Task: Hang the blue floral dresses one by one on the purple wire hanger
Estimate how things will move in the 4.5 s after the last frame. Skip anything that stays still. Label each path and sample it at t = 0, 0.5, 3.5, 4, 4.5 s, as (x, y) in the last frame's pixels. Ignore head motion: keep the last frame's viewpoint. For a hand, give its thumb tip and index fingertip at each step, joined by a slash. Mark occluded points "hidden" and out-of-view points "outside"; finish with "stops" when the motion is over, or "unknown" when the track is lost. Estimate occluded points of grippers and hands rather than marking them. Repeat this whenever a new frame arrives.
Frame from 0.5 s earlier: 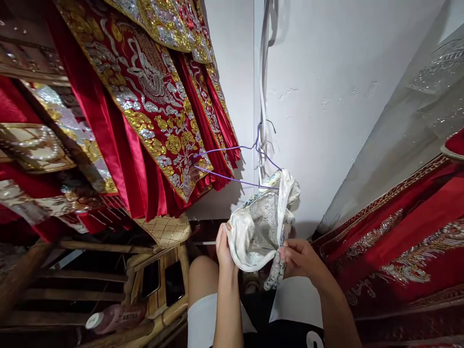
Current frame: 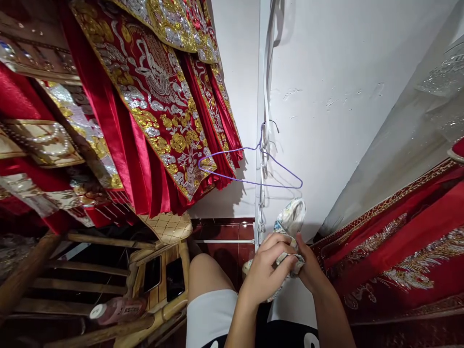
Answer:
blue floral dress: (289, 232) (279, 266) (269, 197) (195, 268) (259, 217)
purple wire hanger: (252, 166) (252, 166) (224, 154) (201, 231) (277, 154)
left hand: (296, 257)/(300, 264) (270, 246)/(272, 256) (222, 179)/(221, 175) (239, 195)/(235, 204) (211, 192)/(235, 193)

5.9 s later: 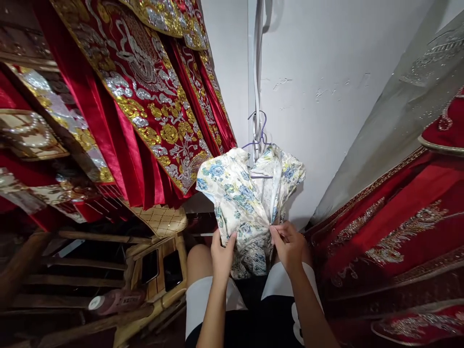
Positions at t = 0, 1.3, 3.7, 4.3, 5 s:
blue floral dress: (248, 205) (262, 199) (263, 255) (245, 223) (257, 211)
purple wire hanger: (257, 155) (257, 155) (257, 155) (257, 155) (287, 159)
left hand: (237, 232)/(229, 226) (259, 159)/(260, 165) (253, 238)/(250, 247) (214, 221)/(208, 229) (233, 162)/(243, 153)
right hand: (270, 225)/(273, 233) (265, 164)/(268, 169) (251, 235)/(261, 238) (270, 180)/(260, 170) (285, 194)/(273, 178)

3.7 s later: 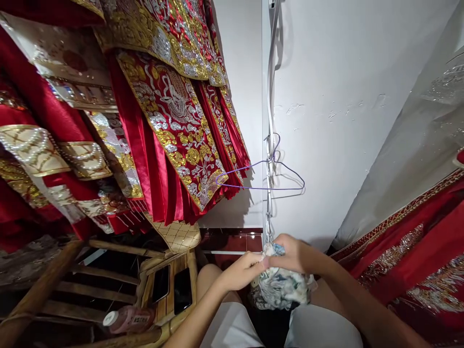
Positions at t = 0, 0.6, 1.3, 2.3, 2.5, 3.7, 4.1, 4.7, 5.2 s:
blue floral dress: (281, 283) (261, 243) (274, 231) (281, 225) (283, 223) (301, 254) (260, 212) (264, 225) (262, 225)
purple wire hanger: (264, 174) (264, 174) (304, 177) (286, 163) (283, 161) hidden (276, 141) (275, 171) (275, 171)
left hand: (270, 262)/(266, 272) (229, 240)/(223, 248) (249, 180)/(259, 171) unknown
right hand: (268, 259)/(279, 263) (286, 198)/(275, 187) (302, 214)/(289, 197) unknown

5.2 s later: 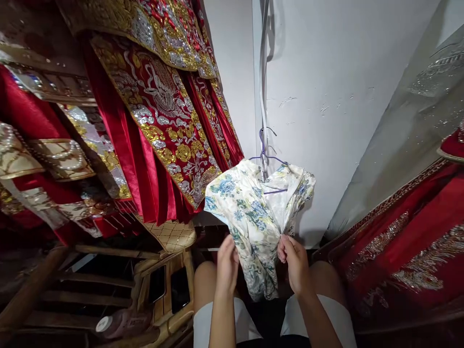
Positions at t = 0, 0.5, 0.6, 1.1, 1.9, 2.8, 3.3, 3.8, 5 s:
blue floral dress: (257, 220) (272, 210) (272, 213) (270, 210) (277, 222) (261, 229) (292, 248) (276, 263) (272, 227)
purple wire hanger: (267, 168) (267, 168) (267, 168) (267, 168) (267, 168) (267, 168) (267, 168) (267, 168) (286, 173)
left hand: (236, 241)/(236, 237) (271, 245)/(272, 244) (273, 246)/(275, 247) (274, 248)/(274, 251) (270, 207)/(267, 194) unknown
right hand: (282, 235)/(282, 254) (269, 238)/(271, 254) (276, 236)/(276, 251) (274, 221)/(272, 230) (275, 186)/(273, 193) (283, 257)/(285, 270) (284, 252)/(275, 246) (277, 240)/(275, 242) (309, 196)/(296, 180)

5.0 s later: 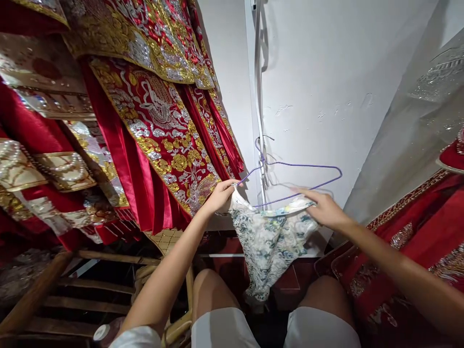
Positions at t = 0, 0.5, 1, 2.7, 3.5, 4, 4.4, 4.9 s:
blue floral dress: (270, 237) (276, 222) (271, 237) (261, 227) (265, 221) (264, 225) (263, 221) (269, 220)
purple wire hanger: (283, 182) (270, 175) (258, 169) (275, 174) (265, 173) stops
right hand: (307, 205)/(294, 188) (315, 175)/(320, 187) (312, 188)/(292, 190) (302, 203)/(304, 183) (289, 255)/(289, 250) (279, 256)/(286, 272) (278, 256)/(282, 274) (281, 245)/(280, 256)

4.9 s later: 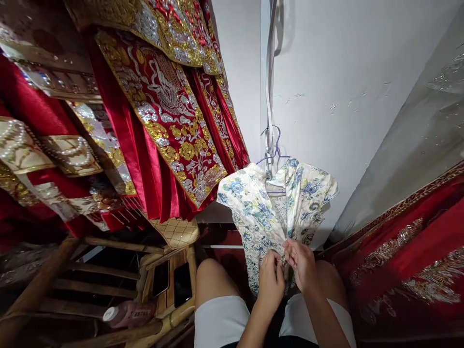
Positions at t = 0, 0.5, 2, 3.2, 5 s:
blue floral dress: (274, 213) (277, 216) (276, 243) (275, 241) (273, 227)
purple wire hanger: (275, 164) (275, 164) (275, 164) (275, 164) (275, 154)
left hand: (281, 262)/(285, 267) (284, 275)/(291, 275) unknown
right hand: (287, 237)/(285, 247) (302, 176)/(301, 182) (292, 268)/(298, 283) (293, 191)/(290, 181) unknown

